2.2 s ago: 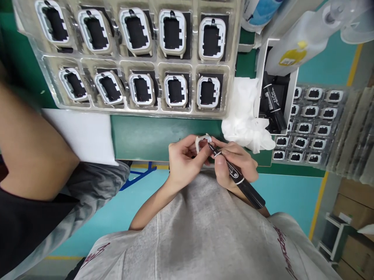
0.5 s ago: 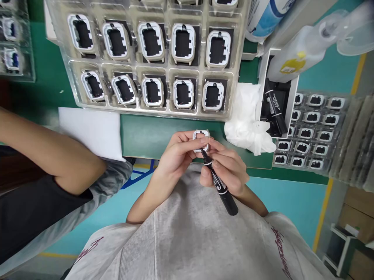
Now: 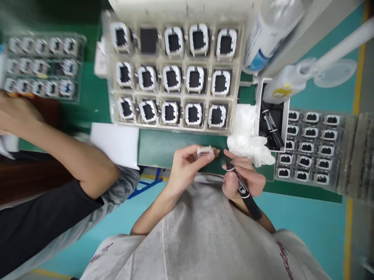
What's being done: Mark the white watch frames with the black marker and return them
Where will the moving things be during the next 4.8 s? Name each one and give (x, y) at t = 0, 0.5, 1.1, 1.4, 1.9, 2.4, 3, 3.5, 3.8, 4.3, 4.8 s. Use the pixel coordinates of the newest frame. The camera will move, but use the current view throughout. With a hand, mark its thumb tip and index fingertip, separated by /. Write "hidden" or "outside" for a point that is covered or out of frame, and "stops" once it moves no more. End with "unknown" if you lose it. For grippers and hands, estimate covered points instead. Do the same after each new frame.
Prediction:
black marker: (243, 190) (243, 184) (242, 182) (242, 182) (244, 186) (232, 183) (233, 180) (232, 183) stops
white watch frame: (205, 152) (150, 37) (150, 41) (150, 41) (150, 41) (150, 41) hidden hidden hidden hidden hidden
white watch frame: (120, 37) (120, 37) (120, 37) (123, 34) hidden (205, 152) (208, 153) stops
left hand: (221, 155)/(213, 156) (156, 38)/(140, 21) (130, 50)/(121, 40) (134, 48)/(118, 39) (137, 65)/(128, 67) (222, 152)/(213, 157) (219, 153)/(215, 156) stops
right hand: (225, 168)/(235, 166) (225, 163)/(230, 165) (224, 162)/(228, 164) (224, 162)/(228, 164) (226, 165)/(231, 165) (214, 162)/(214, 163) (214, 159)/(214, 161) (214, 159)/(212, 163) stops

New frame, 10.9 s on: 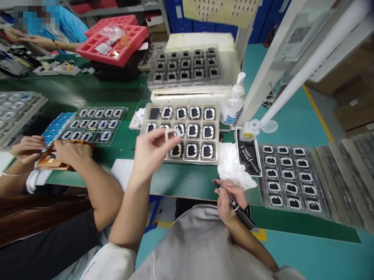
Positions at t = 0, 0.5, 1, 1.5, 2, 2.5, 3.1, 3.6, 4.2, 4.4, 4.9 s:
black marker: (234, 205) (232, 205) (233, 202) (234, 203) (234, 203) (235, 204) (234, 203) (235, 208) (238, 220) stops
white watch frame: (171, 136) (155, 111) stops
white watch frame: (195, 113) (195, 113) (195, 113) (195, 113) (196, 113) (193, 149) (192, 165) (203, 172) stops
left hand: (180, 135)/(173, 134) (156, 112)/(151, 112) (174, 106)/(177, 109) (191, 114)/(189, 108) (198, 116)/(190, 113) (219, 151)/(199, 157) (222, 169)/(199, 175) (220, 179)/(206, 179) (211, 180)/(212, 178) (210, 181)/(211, 180) (211, 180)/(212, 182)

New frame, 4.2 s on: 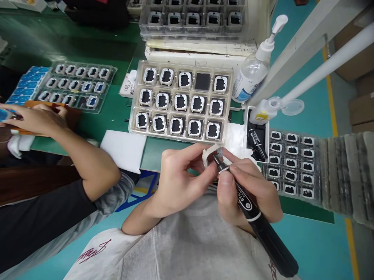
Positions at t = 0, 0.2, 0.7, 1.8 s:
black marker: (255, 216) (254, 217) (254, 218) (254, 196)
right hand: (221, 175)/(218, 175) (222, 174)/(221, 171) (220, 174)/(218, 173) (234, 176)/(232, 178)

